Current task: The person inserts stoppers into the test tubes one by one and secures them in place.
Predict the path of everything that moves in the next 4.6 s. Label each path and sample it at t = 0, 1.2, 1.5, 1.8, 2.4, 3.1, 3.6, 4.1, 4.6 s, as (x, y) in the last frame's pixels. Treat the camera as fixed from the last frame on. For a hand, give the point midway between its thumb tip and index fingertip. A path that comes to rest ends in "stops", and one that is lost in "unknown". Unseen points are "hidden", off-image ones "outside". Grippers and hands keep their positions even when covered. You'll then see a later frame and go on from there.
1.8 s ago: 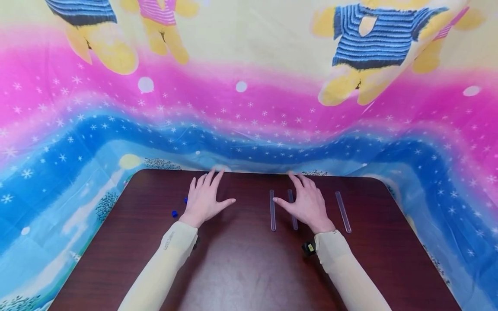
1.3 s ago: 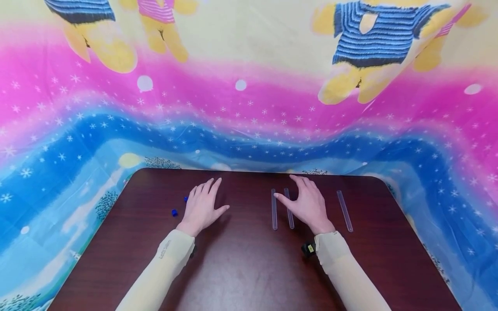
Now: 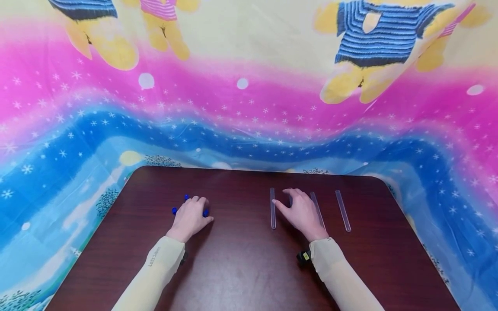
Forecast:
small blue stopper: (205, 213) (207, 208) (212, 206) (214, 205) (216, 199) (218, 197) (218, 194) (220, 192) (222, 188)
clear test tube: (273, 208) (273, 208) (273, 208) (273, 208) (273, 209) (272, 208) (271, 204) (271, 200) (270, 196)
left hand: (212, 212) (211, 210) (216, 209) (218, 208) (219, 201) (221, 199) (222, 195) (225, 192) (227, 187)
right hand: (281, 197) (278, 207) (276, 207) (275, 207) (274, 208) (274, 209) (274, 206) (274, 202) (273, 199)

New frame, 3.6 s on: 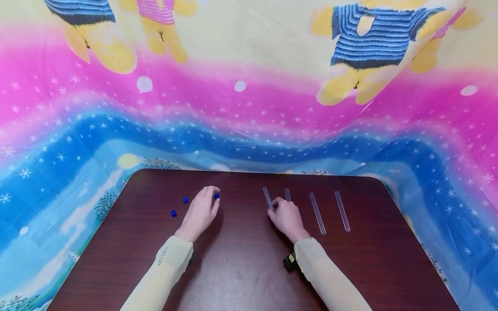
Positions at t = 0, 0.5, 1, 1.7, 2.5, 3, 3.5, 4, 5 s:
small blue stopper: (216, 196) (219, 194) (221, 189) (223, 185) (226, 181) (231, 177) (235, 176) (240, 176) (244, 178)
clear test tube: (270, 206) (269, 201) (269, 197) (268, 196) (265, 199) (263, 200) (259, 201) stops
left hand: (221, 196) (223, 194) (226, 189) (228, 185) (232, 180) (236, 177) (240, 175) (244, 176) (248, 177)
right hand: (273, 208) (273, 203) (272, 200) (271, 200) (267, 201) (264, 203) (261, 205) stops

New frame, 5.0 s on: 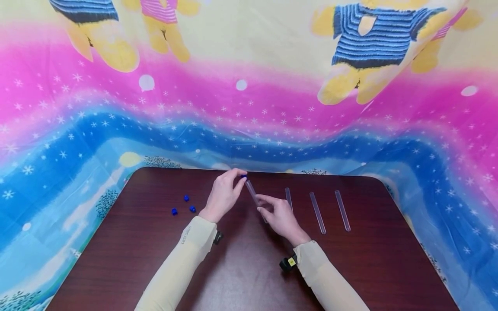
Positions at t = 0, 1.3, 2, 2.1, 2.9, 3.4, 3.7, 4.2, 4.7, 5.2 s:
left hand: (248, 176) (255, 179) (255, 177) (254, 176) (256, 177) (259, 176) (258, 176) (258, 177) (258, 175) (256, 169)
right hand: (258, 203) (259, 203) (257, 200) (257, 200) (258, 198) (260, 196) (259, 195) (259, 195) (259, 194) (258, 191)

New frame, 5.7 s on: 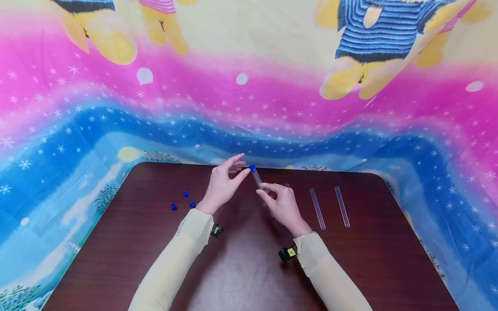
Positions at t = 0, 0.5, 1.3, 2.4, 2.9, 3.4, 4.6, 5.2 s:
small blue stopper: (252, 168) (255, 168) (260, 170) (263, 174) (263, 178) (264, 180) (267, 183) (267, 186)
clear test tube: (263, 192) (264, 193) (267, 196) (268, 200) (267, 204) (268, 206) stops
left hand: (249, 161) (238, 161) (222, 166) (203, 171) (191, 172) (187, 179) (189, 191) (190, 193)
right hand: (259, 189) (261, 189) (265, 192) (266, 195) (266, 198) (266, 200) (269, 201) (270, 203)

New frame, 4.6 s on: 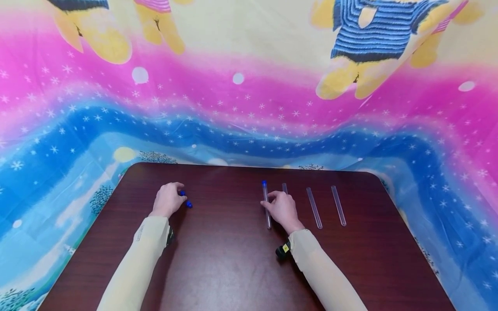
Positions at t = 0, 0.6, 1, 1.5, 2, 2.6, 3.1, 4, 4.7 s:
right hand: (267, 201) (267, 203) (267, 202) (268, 203) (268, 202) (267, 202) (268, 200) (275, 196) (283, 195)

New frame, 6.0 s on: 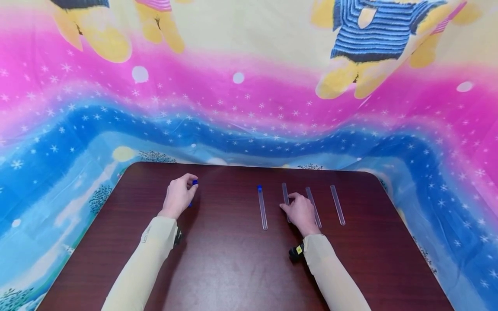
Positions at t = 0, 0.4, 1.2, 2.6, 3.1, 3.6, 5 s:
small blue stopper: (195, 182) (195, 181) (197, 182) (208, 181) (209, 179) (214, 178) (221, 177)
clear test tube: (286, 203) (285, 202) (286, 202) (284, 192) (280, 190) (278, 189) (262, 191)
left hand: (198, 182) (198, 182) (200, 183) (210, 182) (213, 179) (217, 178) (225, 178)
right hand: (288, 201) (287, 201) (288, 201) (285, 191) (281, 188) (279, 188) (264, 191)

